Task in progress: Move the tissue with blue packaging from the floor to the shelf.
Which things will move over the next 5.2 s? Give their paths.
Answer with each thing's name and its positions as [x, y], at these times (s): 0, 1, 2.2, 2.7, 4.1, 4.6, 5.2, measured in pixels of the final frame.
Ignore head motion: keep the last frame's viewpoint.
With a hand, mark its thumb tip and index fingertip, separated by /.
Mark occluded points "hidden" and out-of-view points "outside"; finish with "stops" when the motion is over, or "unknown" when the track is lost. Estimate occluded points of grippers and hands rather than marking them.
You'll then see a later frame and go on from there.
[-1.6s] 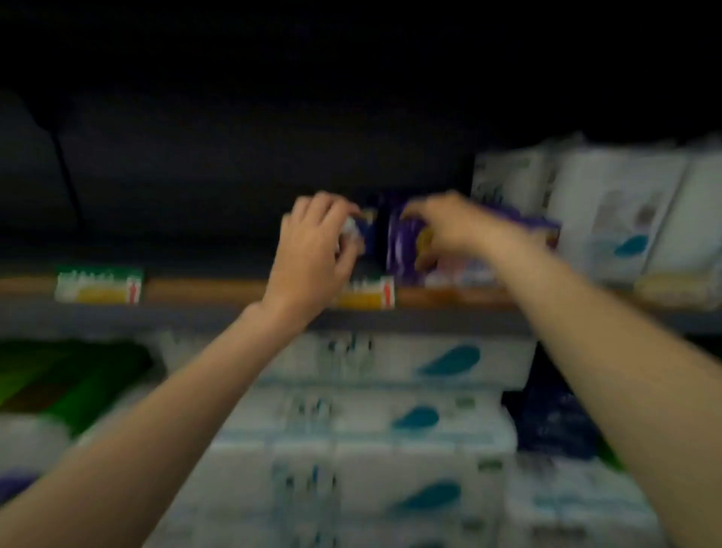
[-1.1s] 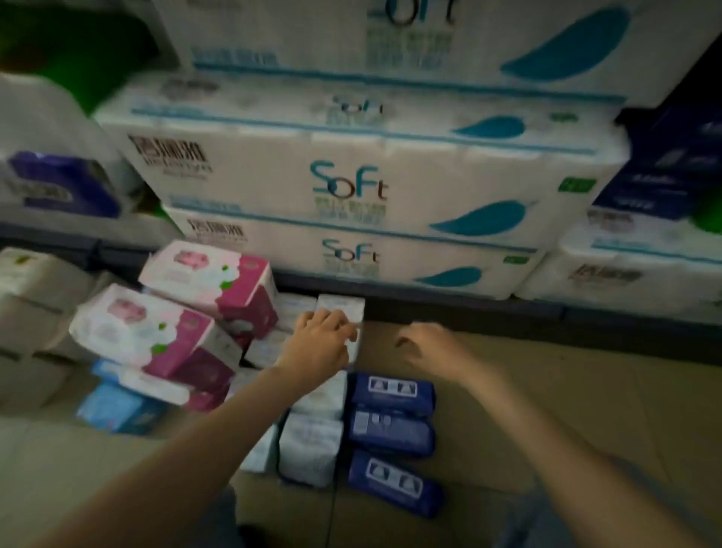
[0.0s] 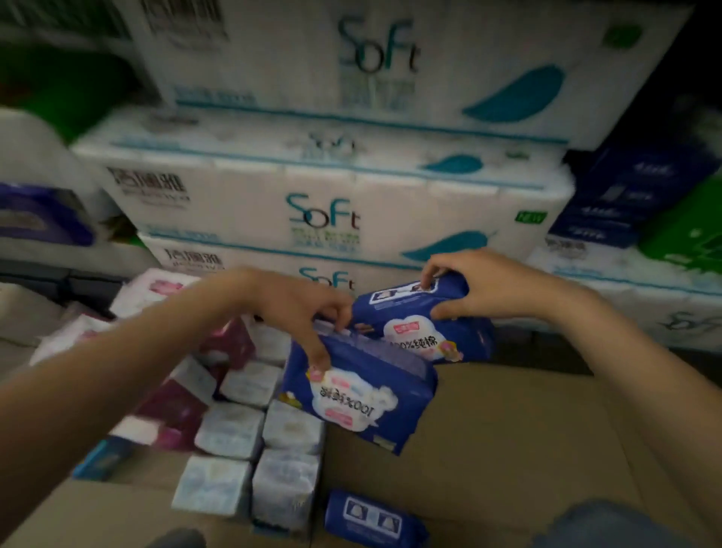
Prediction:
blue tissue pack: [426, 323] outside outside outside stops
blue tissue pack: [359, 386] outside outside outside hidden hidden hidden
blue tissue pack: [376, 522] hidden hidden hidden [369, 527] [366, 385] outside
left hand: [320, 371]/[333, 328] outside outside outside [268, 404]/[291, 378] [329, 373]/[335, 319] outside
right hand: [425, 314]/[417, 288] outside outside outside [345, 537]/[350, 480] [354, 377]/[335, 349] outside

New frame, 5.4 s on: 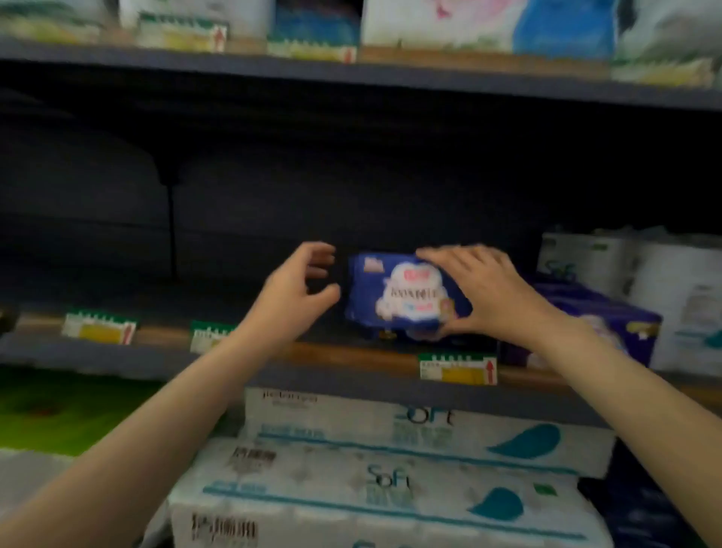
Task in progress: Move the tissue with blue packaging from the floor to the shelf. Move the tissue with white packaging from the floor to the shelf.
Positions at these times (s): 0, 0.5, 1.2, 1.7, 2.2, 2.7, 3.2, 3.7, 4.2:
blue tissue pack: [406, 294] [430, 331] [424, 338] [426, 332] [427, 373] stops
white Pure Cotton tissue pack: outside outside outside outside outside outside outside outside [447, 511]
left hand: [335, 285]/[333, 248] [346, 268]/[357, 243] [351, 296]/[387, 267] [404, 332]/[424, 292] [396, 447]/[414, 436] outside outside outside [308, 528]/[323, 464]
right hand: [435, 322]/[416, 250] [401, 274]/[413, 279] [401, 271]/[370, 263] [429, 321]/[419, 292] [467, 478]/[465, 435] outside outside outside [472, 458]/[467, 441]

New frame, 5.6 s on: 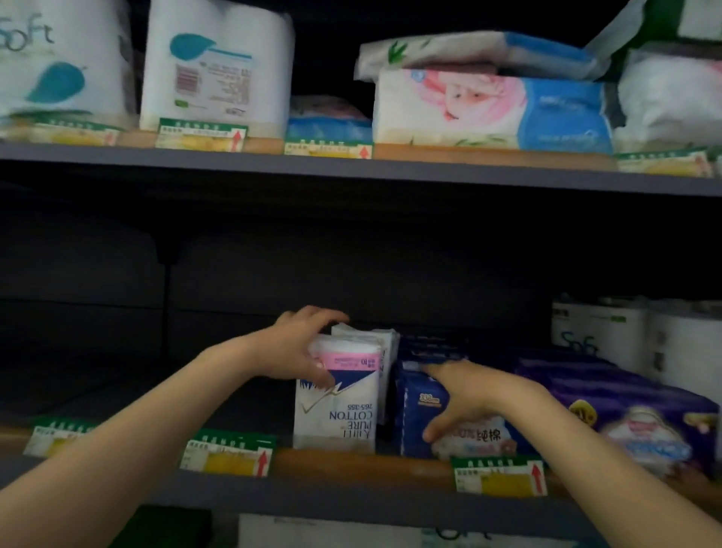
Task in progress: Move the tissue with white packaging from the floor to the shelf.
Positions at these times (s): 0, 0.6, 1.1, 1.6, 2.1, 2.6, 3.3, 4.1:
blue tissue pack: [457, 415] [453, 412] [460, 407] [451, 456] stops
white Pure Cotton tissue pack: [378, 356] [366, 322] hidden hidden hidden hidden hidden hidden
white Pure Cotton tissue pack: [338, 395] [366, 373] [366, 357] [356, 391] stops
left hand: [334, 381]/[349, 316] [367, 376]/[380, 323] [365, 361]/[376, 312] outside outside outside unknown
right hand: [420, 436]/[416, 361] [421, 436]/[411, 357] [420, 432]/[411, 357] [398, 428]/[403, 375] outside outside outside outside

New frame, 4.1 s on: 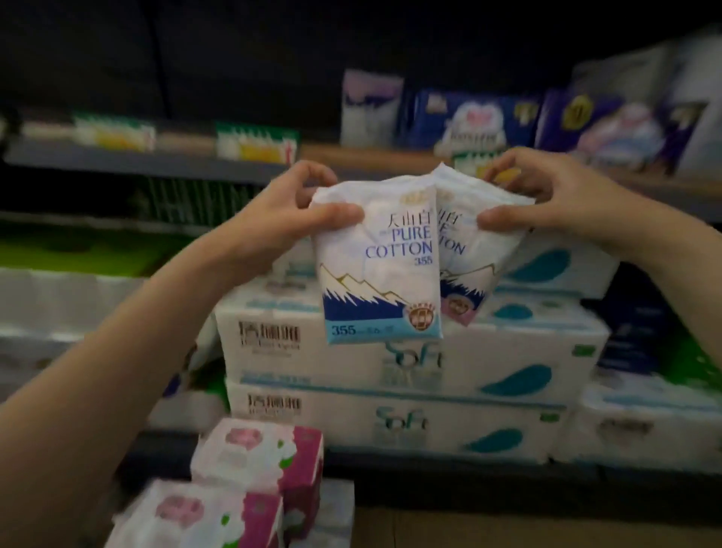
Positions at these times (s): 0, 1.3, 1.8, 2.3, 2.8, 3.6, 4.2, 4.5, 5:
white Pure Cotton tissue pack: [474, 243] hidden hidden hidden hidden hidden [338, 105] stops
white Pure Cotton tissue pack with blue stripe: [378, 260] [382, 122] hidden hidden hidden hidden [356, 95] stops
white Pure Cotton tissue pack: [334, 503] [334, 503] [334, 503] [334, 503] [324, 506] [418, 530] [407, 129] outside [295, 103]
white Pure Cotton tissue pack: outside outside outside outside outside outside [222, 101] outside outside
left hand: [365, 214]/[345, 188] [379, 123]/[387, 74] [380, 335]/[387, 311] outside/[326, 526] outside/[318, 515] outside/[400, 500] [283, 130]/[346, 81] outside [199, 31]/outside
right hand: [472, 219]/[478, 188] [442, 102]/[441, 111] [413, 300]/[412, 302] [348, 508]/[337, 474] [336, 524]/[326, 483] [404, 521]/[409, 483] [437, 127]/[450, 98] outside [300, 87]/[294, 68]

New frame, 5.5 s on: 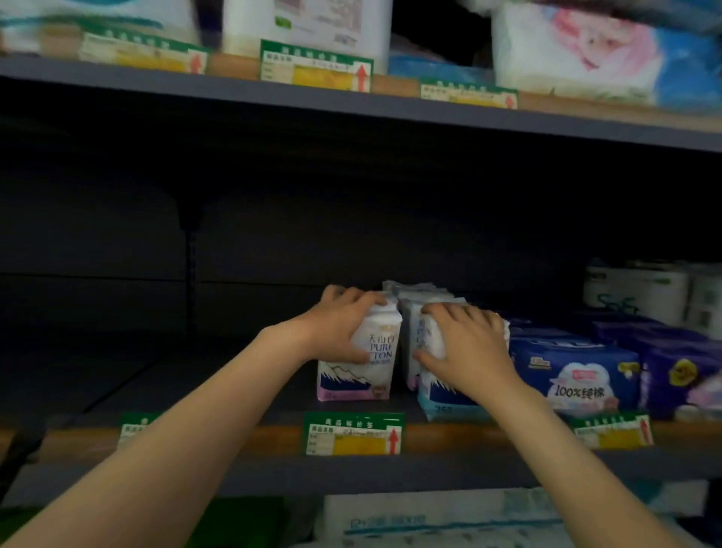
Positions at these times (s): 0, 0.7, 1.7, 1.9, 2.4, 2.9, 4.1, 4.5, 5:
white Pure Cotton tissue pack: [363, 315] [355, 287] hidden hidden hidden hidden hidden hidden hidden
white Pure Cotton tissue pack: [359, 350] [367, 328] hidden hidden hidden [389, 451] hidden hidden hidden
white Pure Cotton tissue pack: outside outside outside outside outside outside [386, 299] [386, 299] hidden
white Pure Cotton tissue pack: outside outside outside outside outside outside [373, 355] [377, 364] [386, 364]
left hand: [372, 352]/[385, 298] [369, 333]/[379, 284] outside outside outside outside [369, 317]/[374, 278] [386, 371]/[376, 307] [384, 369]/[395, 307]
right hand: [409, 345]/[416, 304] [406, 347]/[412, 302] outside outside outside outside [428, 367]/[431, 307] [426, 369]/[429, 307] [459, 336]/[461, 298]

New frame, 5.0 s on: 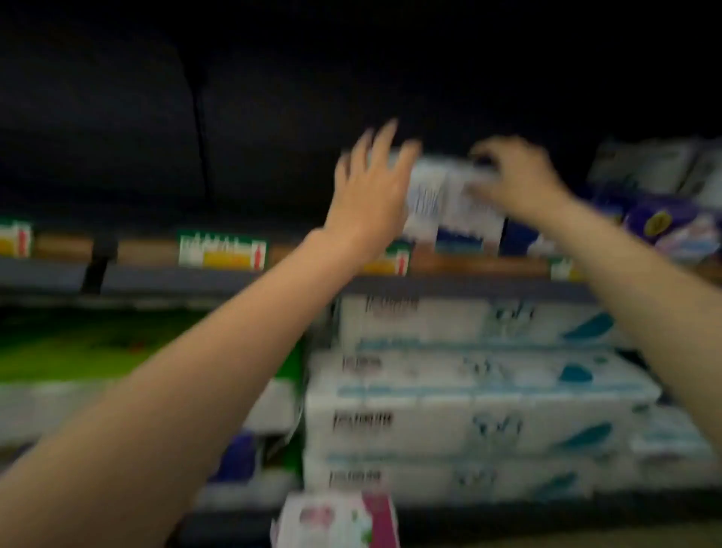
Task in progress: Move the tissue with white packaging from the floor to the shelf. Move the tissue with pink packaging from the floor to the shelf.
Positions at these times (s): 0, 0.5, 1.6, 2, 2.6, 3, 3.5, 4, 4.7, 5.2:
pink and white tissue pack: [336, 521] [338, 533] [380, 355] [299, 208] [284, 193] [294, 199] [286, 194] [295, 188] [292, 181] [289, 180]
left hand: [399, 203]/[412, 147] outside/[318, 547] [279, 389]/[286, 292] [188, 211]/[192, 114] [197, 164]/[230, 126] [225, 172]/[247, 127] [254, 183]/[248, 123] [297, 174]/[272, 126] [334, 165]/[329, 128] [323, 171]/[334, 136]
right hand: [466, 185]/[473, 151] [381, 547]/[351, 511] [398, 305]/[384, 257] [320, 185]/[293, 79] [280, 141]/[288, 117] [375, 214]/[353, 188] [321, 158]/[310, 136] [350, 140]/[356, 124] [355, 156]/[362, 145] [356, 156]/[361, 150]

